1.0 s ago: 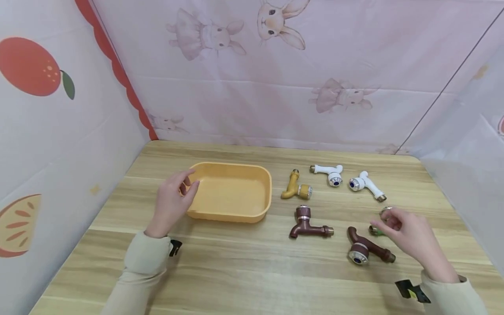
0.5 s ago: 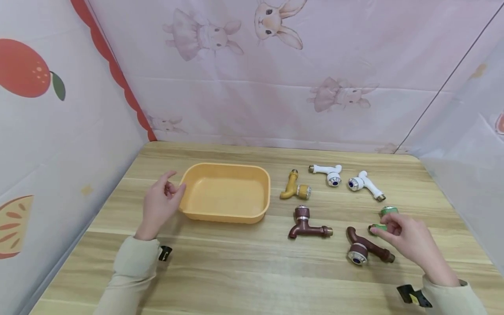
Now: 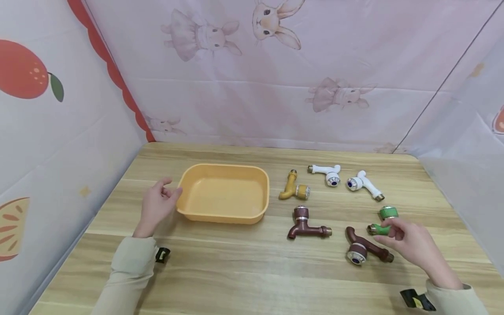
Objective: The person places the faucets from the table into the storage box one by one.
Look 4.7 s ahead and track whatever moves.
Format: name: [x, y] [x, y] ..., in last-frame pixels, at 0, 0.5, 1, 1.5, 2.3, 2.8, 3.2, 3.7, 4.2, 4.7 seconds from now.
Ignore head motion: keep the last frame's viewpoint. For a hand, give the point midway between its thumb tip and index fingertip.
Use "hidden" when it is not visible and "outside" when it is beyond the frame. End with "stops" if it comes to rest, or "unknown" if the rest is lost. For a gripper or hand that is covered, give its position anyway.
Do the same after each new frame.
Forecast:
brown faucet: [361, 243] [361, 243] [361, 243] [362, 243] [361, 241] [358, 233] [358, 232] [357, 227] [355, 220] [348, 212]
left hand: [174, 185] [178, 190] [182, 195] [182, 198] stops
right hand: [372, 232] [374, 237] [373, 245] [371, 251] [373, 252] [369, 244] [371, 239] [371, 234] [368, 227] [361, 219]

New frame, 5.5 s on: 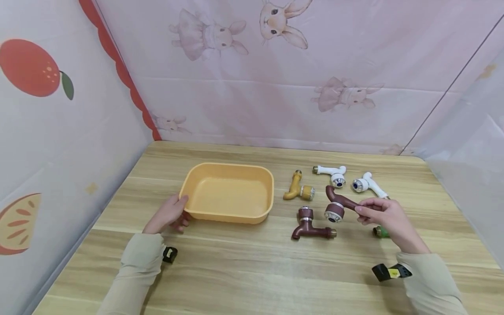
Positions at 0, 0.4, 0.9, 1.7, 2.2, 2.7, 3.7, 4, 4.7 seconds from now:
brown faucet: [339, 201] [334, 197] [327, 193] [319, 191] [311, 190] [300, 183] [277, 173] [273, 169] [255, 162]
right hand: [351, 208] [349, 202] [344, 198] [331, 187] [323, 182] [312, 175] [289, 166] [284, 163] [267, 155]

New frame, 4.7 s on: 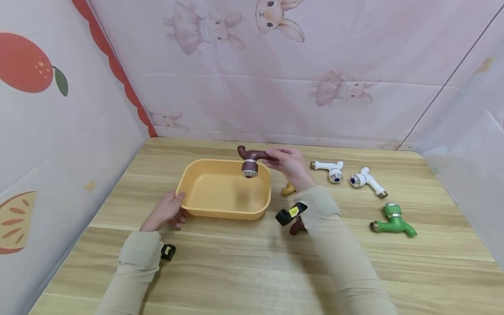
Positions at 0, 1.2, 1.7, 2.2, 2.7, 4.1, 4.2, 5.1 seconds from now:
brown faucet: [251, 157] [218, 164] [213, 171] [212, 175] [212, 178] stops
right hand: [263, 151] [228, 158] [220, 164] [218, 167] [218, 171] [222, 178] [222, 175] [222, 170]

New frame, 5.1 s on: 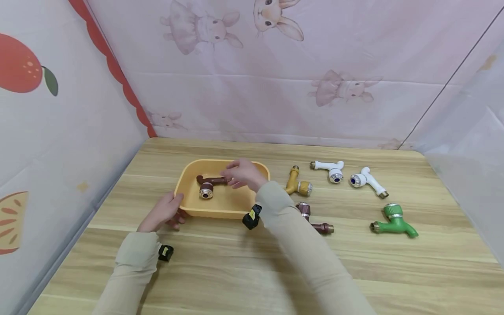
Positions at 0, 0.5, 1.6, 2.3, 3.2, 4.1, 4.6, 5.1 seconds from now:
right hand: [220, 171] [220, 170] [244, 188] [265, 197] [295, 204] [309, 213] [308, 217] [308, 217]

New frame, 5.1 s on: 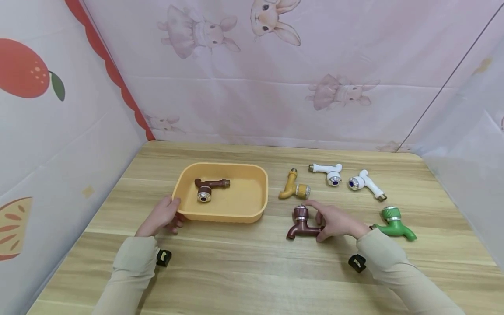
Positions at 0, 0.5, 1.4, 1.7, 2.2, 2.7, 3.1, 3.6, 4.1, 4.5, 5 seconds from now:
brown faucet: [302, 227] [303, 227] [305, 220] [306, 219] [303, 211] [299, 206] [293, 203] [282, 199] [272, 186] [261, 186] [253, 188]
right hand: [306, 221] [306, 220] [309, 213] [310, 211] [309, 204] [303, 198] [299, 193] [288, 189] [278, 182] [268, 180] [259, 181]

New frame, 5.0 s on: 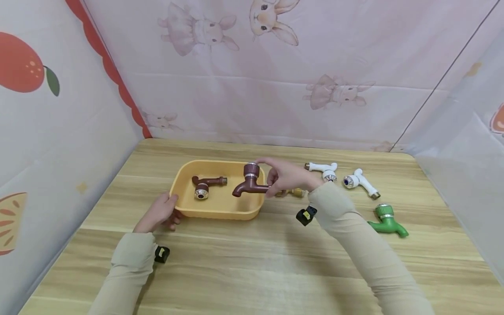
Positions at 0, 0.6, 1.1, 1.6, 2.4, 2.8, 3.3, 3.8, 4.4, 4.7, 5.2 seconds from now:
brown faucet: [252, 185] [244, 182] [237, 180] [231, 177] [226, 179] [221, 181] [216, 188] [215, 190] [215, 192] [215, 193] [216, 197]
right hand: [256, 179] [249, 177] [241, 176] [235, 173] [230, 175] [224, 177] [220, 186] [218, 187] [223, 192] [225, 196] [230, 196]

